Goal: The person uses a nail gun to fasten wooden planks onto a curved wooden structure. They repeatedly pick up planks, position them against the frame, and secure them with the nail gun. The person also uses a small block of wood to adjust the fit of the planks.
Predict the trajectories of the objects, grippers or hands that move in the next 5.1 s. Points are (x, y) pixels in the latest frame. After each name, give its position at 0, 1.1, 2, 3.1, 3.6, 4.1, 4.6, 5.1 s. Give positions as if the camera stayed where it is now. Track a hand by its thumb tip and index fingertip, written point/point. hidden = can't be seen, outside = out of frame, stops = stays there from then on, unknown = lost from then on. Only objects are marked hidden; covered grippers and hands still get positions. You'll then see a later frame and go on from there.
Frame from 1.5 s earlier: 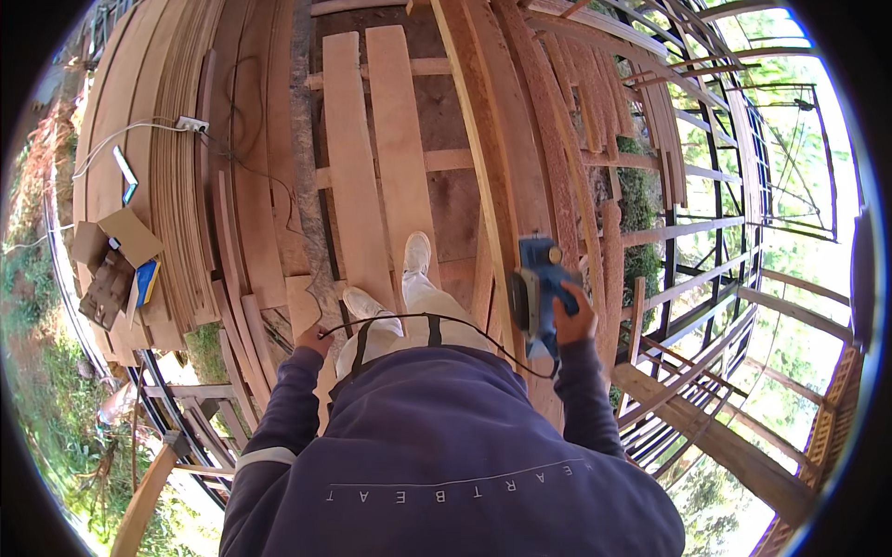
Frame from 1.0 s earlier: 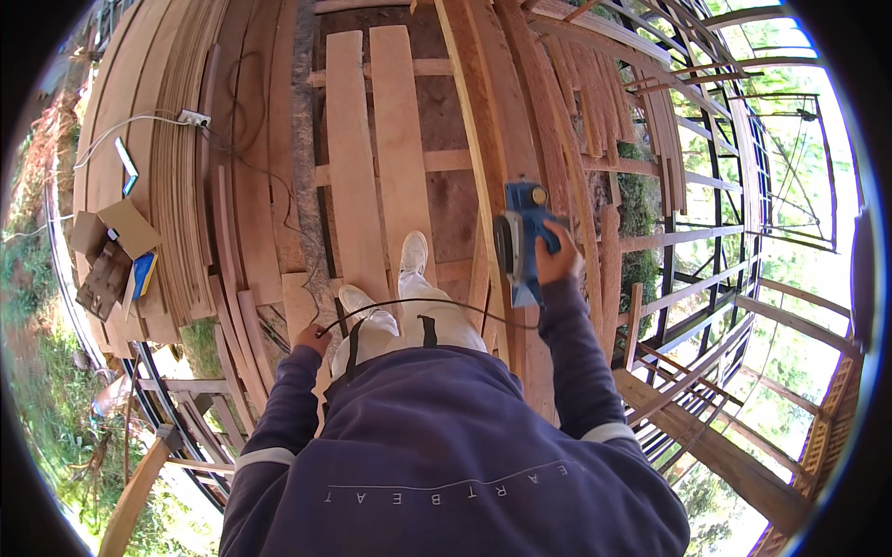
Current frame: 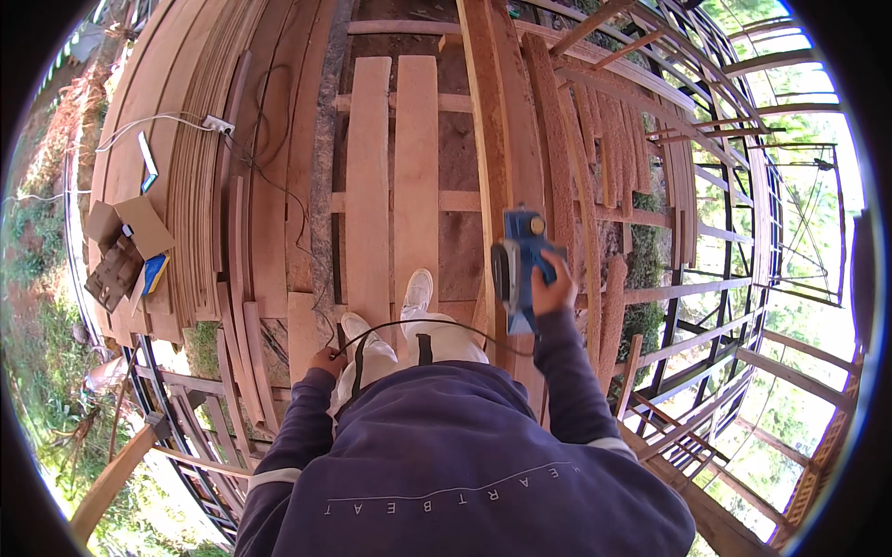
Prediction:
blue electric hand planer: (521, 270) (521, 260) (521, 282) (438, 473) (497, 420) (534, 341) (526, 338) (527, 339)
long narrow wooden plank: (493, 188) (493, 188) (493, 188) (537, 285) (743, 45) hidden (810, 150) (670, 211)
black power cord: (425, 320) (411, 318) (418, 321) (456, 345) hidden hidden hidden hidden
left hand: (344, 356)/(339, 357) (342, 349)/(337, 348) (332, 335)/(326, 332) (537, 197)/(543, 191) outside unknown
right hand: (538, 267)/(544, 251) (542, 247)/(548, 233) (534, 284)/(543, 269) (454, 500)/(453, 504) (505, 426)/(515, 430) (538, 352)/(552, 346) (521, 350)/(533, 341) (523, 357)/(532, 344)

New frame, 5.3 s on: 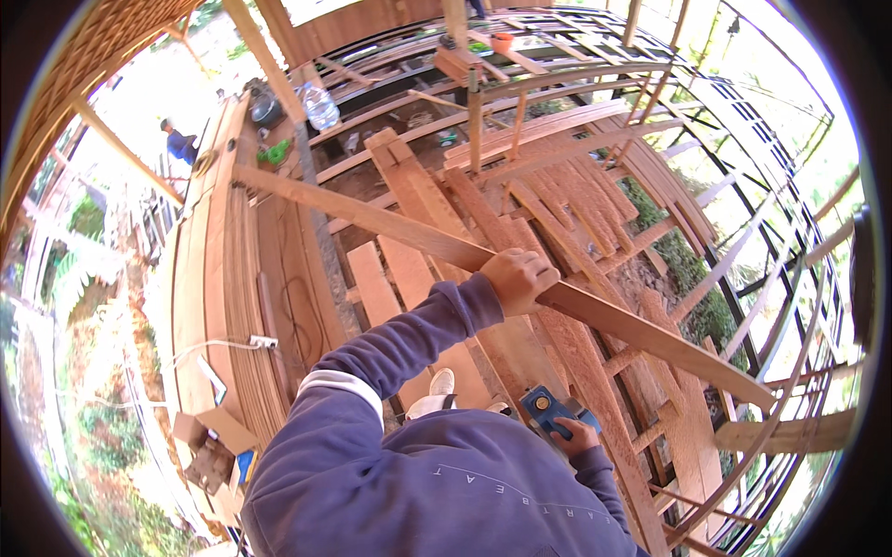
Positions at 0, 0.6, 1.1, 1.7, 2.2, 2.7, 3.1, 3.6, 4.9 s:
long narrow wooden plank: (537, 285) (504, 314) (491, 326) (420, 269) (394, 232) (401, 172) (412, 146) (401, 125) (430, 80)
left hand: (544, 301)/(552, 278) (507, 331)/(521, 315) (496, 340)/(509, 332) (340, 341)/(340, 326) (304, 385)/(306, 392) (297, 274)/(297, 278) (291, 219)/(291, 227) (293, 168)/(291, 175) (345, 107)/(345, 110)
right hand: (554, 435)/(558, 421) (558, 438)/(563, 420) (532, 401)/(542, 366) (412, 291)/(432, 279) (389, 251)/(410, 235) (397, 188)/(418, 181) (405, 157)/(424, 156) (398, 134)/(411, 135) (421, 82)/(429, 88)

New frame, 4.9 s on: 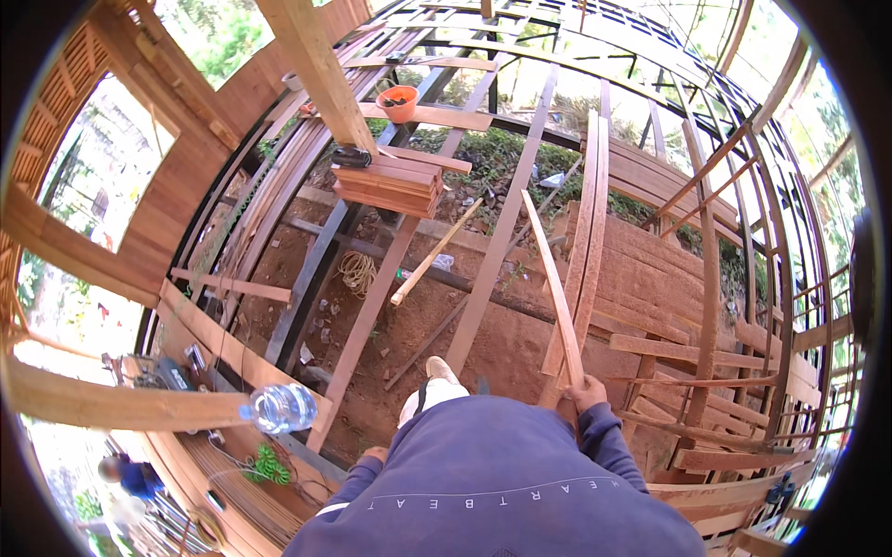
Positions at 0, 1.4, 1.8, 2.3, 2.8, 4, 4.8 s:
long narrow wooden plank: (576, 373) (583, 171) (582, 130) (566, 89) (527, 60) (498, 19) (480, 12)
left hand: (387, 452)/(386, 451) (434, 166)/(433, 171) (461, 112)/(462, 115) (451, 111)/(451, 115) (416, 83)/(417, 86) (417, 57)/(416, 61) (417, 17)/(417, 19)
right hand: (564, 387)/(573, 380) (576, 178)/(589, 181) (576, 132)/(588, 138) (562, 90)/(568, 94) (523, 60)/(531, 63) (494, 19)/(501, 21) (477, 11)/(486, 14)

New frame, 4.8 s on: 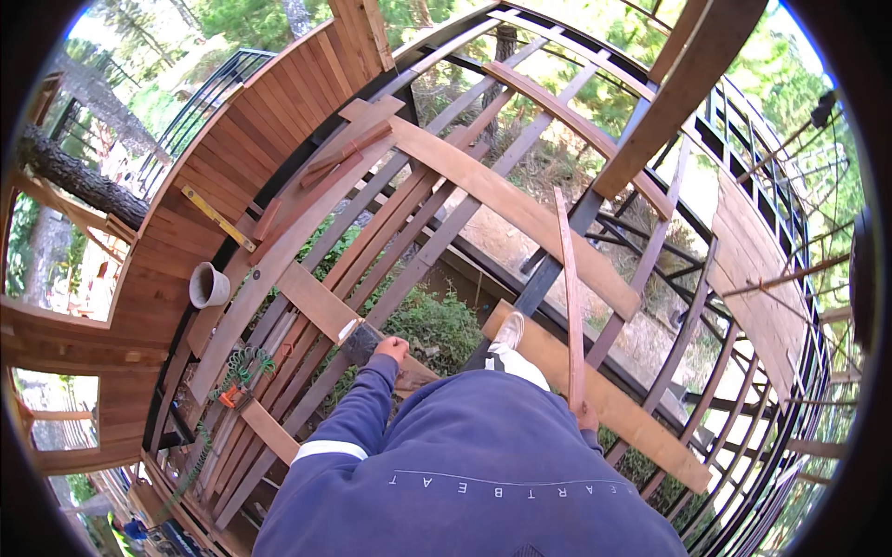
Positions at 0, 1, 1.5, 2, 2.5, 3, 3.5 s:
long narrow wooden plank: (577, 390) (513, 109) (453, 40) outside outside outside outside
left hand: (403, 345)/(403, 349) (346, 191)/(347, 196) outside/(371, 3) outside outside outside outside
right hand: (564, 410)/(584, 399) (521, 131)/(529, 123) (490, 70)/(495, 60) (454, 40)/(451, 31) (456, 32)/(459, 27) (476, 43)/(481, 44) outside

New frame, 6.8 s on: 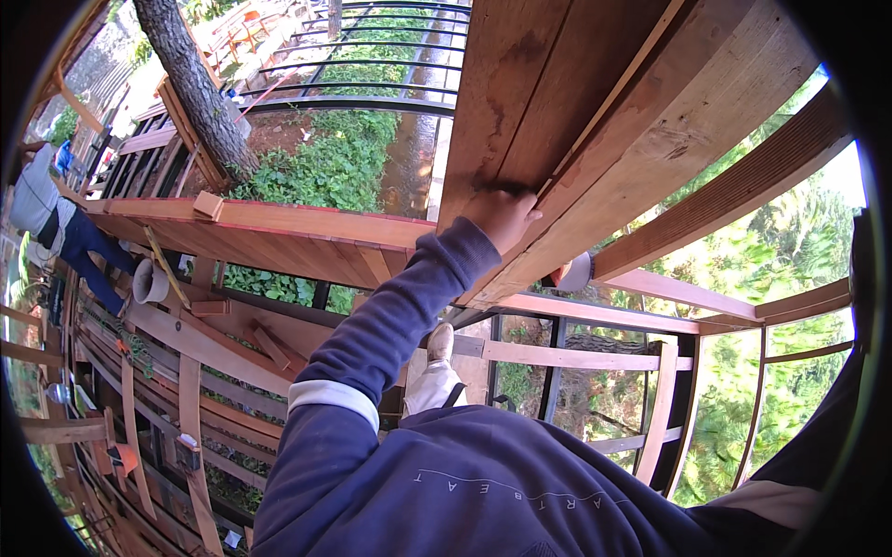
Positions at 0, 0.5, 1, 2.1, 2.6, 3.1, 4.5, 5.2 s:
long narrow wooden plank: (537, 188) (550, 195) (575, 196) (541, 207) (538, 209) (536, 203) (522, 210) (524, 214)
left hand: (540, 214)/(524, 211) (539, 210)/(521, 210) (537, 220)/(518, 216) (531, 215)/(511, 214) (529, 219)/(510, 217) (532, 218)/(513, 216) (523, 209)/(504, 203) (524, 204)/(506, 199)

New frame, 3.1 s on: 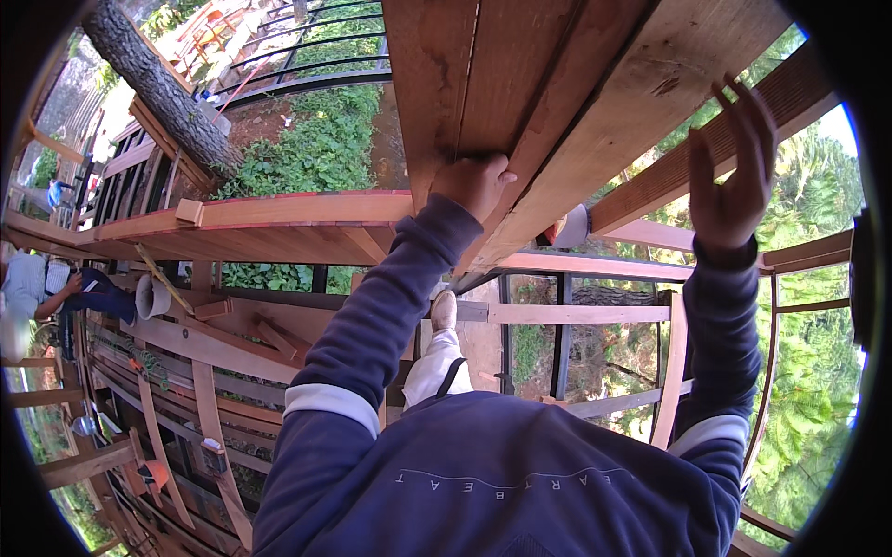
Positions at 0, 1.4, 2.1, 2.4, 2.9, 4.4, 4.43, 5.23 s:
long narrow wooden plank: (527, 160) (513, 169) (515, 173) (517, 190) (511, 190) (522, 185) (522, 187) (504, 176)
left hand: (524, 177)/(502, 176) (514, 168)/(492, 162) (514, 162)/(493, 158) (535, 162)/(514, 160) (529, 155)/(515, 136) (492, 199)/(512, 185) stops

